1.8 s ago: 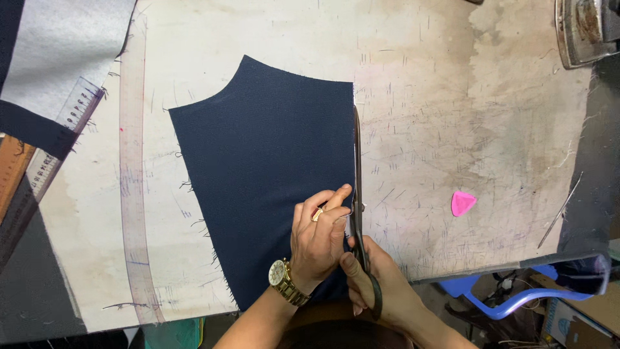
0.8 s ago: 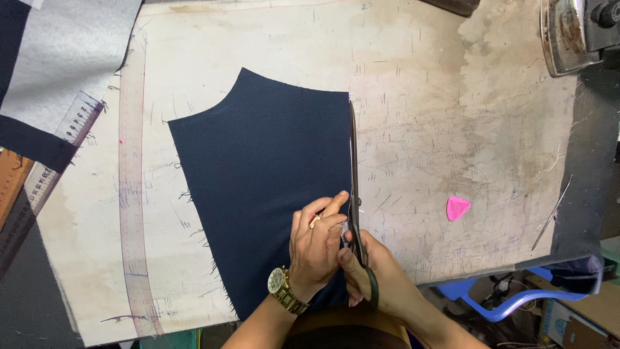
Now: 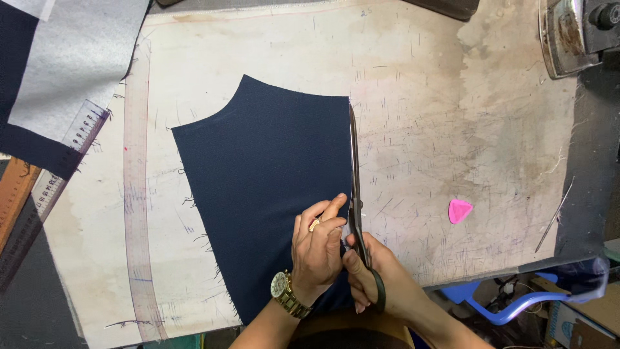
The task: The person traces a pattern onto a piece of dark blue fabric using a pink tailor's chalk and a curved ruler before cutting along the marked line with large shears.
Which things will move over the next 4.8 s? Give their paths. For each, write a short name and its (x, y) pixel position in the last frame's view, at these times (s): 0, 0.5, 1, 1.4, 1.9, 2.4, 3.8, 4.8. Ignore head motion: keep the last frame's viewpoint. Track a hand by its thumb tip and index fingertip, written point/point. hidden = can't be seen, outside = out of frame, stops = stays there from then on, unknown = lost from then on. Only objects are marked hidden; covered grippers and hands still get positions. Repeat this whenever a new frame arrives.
large metal tailor's shears: (357, 205) (357, 196) (355, 195) (356, 195) (376, 195) (468, 208) (503, 135) (520, 139)
dark blue fabric panel: (270, 192) (270, 191) (270, 190) (270, 190) (275, 203) (262, 237) (258, 257) (259, 242)
left hand: (337, 229)/(342, 224) (335, 229)/(340, 222) (335, 228)/(341, 222) (334, 228)/(340, 222) (329, 226)/(334, 209) (270, 231)/(248, 198) (401, 285)/(394, 242) (258, 301)/(232, 282)
right hand: (345, 250)/(344, 252) (340, 240)/(338, 242) (338, 238)/(339, 241) (339, 239)/(340, 243) (367, 240)/(363, 247) (447, 258)/(449, 253) (505, 198)/(519, 183) (523, 213)/(529, 200)

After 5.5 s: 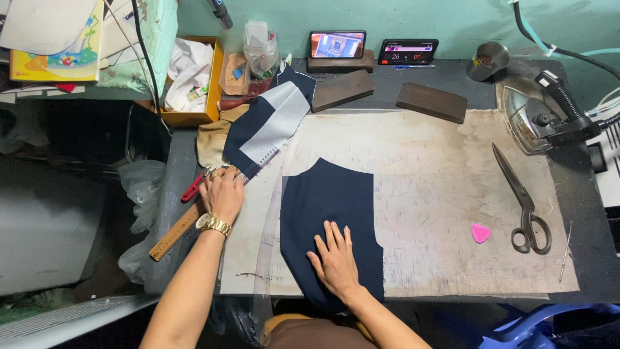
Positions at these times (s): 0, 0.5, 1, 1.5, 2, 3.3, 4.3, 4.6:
dark blue fabric panel: (329, 233) (330, 230) (330, 230) (330, 230) (330, 230) (327, 235) (394, 212) (375, 204)
red hand brush: (244, 95) (244, 95) (244, 95) (253, 81) (388, 144) (229, 135) stops
left hand: (239, 178)/(235, 169) (256, 177)/(257, 168) (226, 122)/(229, 117) (234, 98)/(224, 94) (351, 171)/(349, 164) (301, 271)/(300, 260) (351, 265)/(347, 259) (355, 221)/(328, 209)
right hand: (309, 252)/(316, 236) (308, 245)/(315, 230) (309, 243)/(316, 229) (311, 243)/(319, 228) (313, 243)/(321, 227) (336, 197)/(341, 186) (476, 109)/(472, 106) (413, 129)/(417, 114)

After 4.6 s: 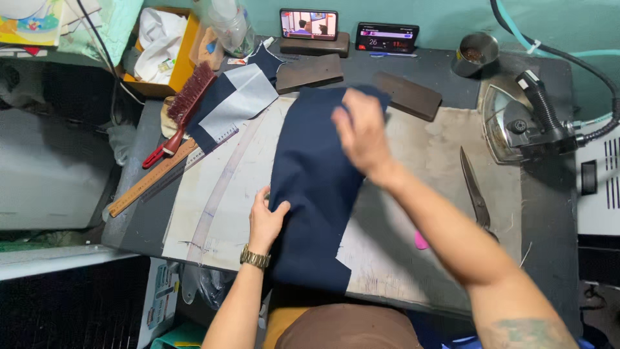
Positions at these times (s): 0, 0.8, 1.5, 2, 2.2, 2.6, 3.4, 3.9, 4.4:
dark blue fabric panel: (318, 189) (304, 193) (315, 191) (307, 186) (310, 179) stops
clear curved ruler: (217, 194) (217, 194) (217, 194) (217, 194) (217, 194) (217, 194) (228, 203) (320, 214) (333, 203)
pink triangular tailor's chalk: (420, 240) (420, 240) (420, 240) (420, 240) (420, 240) (420, 240) (431, 233) (420, 242) (396, 260)
left hand: (285, 203)/(266, 188) (273, 207)/(272, 189) (330, 150)/(334, 129) (257, 267)/(262, 243) (267, 252)/(271, 232) (264, 273)/(265, 250) (216, 247)/(218, 245) (320, 254)/(316, 254) (332, 241)/(334, 210)
right hand: (338, 114)/(345, 99) (326, 288)/(333, 295) (340, 307)/(341, 306) (303, 269)/(311, 255) (305, 272)/(310, 260) (296, 246)/(299, 236) (406, 235)/(409, 234) (409, 244)/(415, 242) (391, 255)/(390, 253)

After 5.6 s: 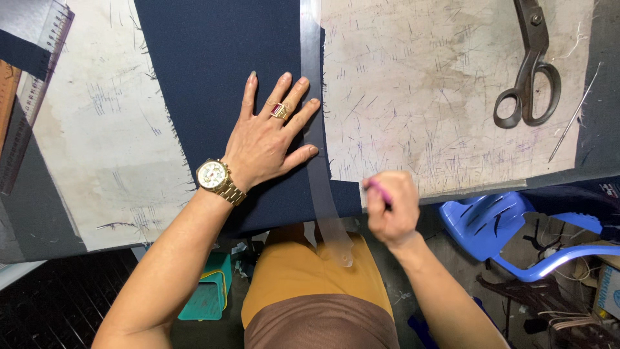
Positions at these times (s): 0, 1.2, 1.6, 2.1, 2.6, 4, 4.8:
clear curved ruler: (312, 97) (307, 47) (306, 34) (308, 36) (312, 21) (312, 7) (313, 5)
pink triangular tailor's chalk: (379, 191) hidden (368, 114) (365, 151) (376, 124) (362, 51) (361, 54)
left hand: (318, 147)/(319, 101) (310, 125)/(315, 77) (312, 105)/(316, 54) (312, 106)/(317, 54) (315, 101)/(317, 49) stops
right hand: (374, 188)/(368, 184) outside (361, 115)/(356, 99) (359, 151)/(355, 140) (375, 126)/(364, 116) (362, 53)/(373, 36) (360, 56)/(373, 42)

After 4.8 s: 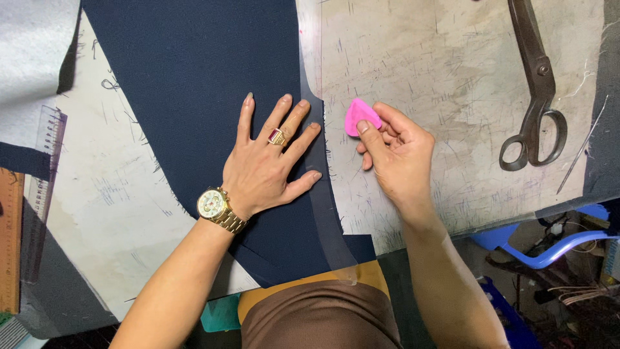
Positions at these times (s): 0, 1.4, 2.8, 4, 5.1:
pink triangular tailor's chalk: (360, 117) (359, 117) (331, 91) (338, 114) (332, 123)
right hand: (361, 125)/(372, 104) (361, 125)/(372, 105) (334, 96)/(333, 94) (336, 122)/(346, 102) (332, 129)/(333, 115)

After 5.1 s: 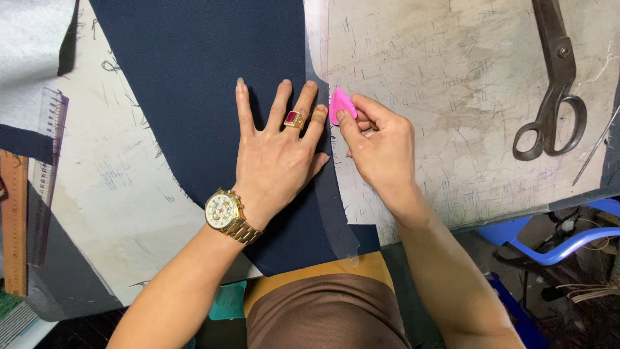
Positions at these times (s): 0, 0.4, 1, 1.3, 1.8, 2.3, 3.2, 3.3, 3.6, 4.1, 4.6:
clear curved ruler: (318, 97) (318, 97) (318, 98) (319, 102) (318, 125) (320, 129) (320, 139) stops
pink triangular tailor's chalk: (341, 106) (349, 137) (341, 130) (382, 163) (398, 164) stops
left hand: (322, 156)/(323, 105) (324, 156)/(323, 107) (324, 155)/(322, 106) (325, 161)/(326, 110) (340, 222)/(331, 179) (342, 228)/(334, 190) stops
right hand: (341, 112)/(343, 97) (350, 144)/(353, 130) (342, 139)/(343, 124) (380, 175)/(393, 154) (398, 172)/(410, 161) stops

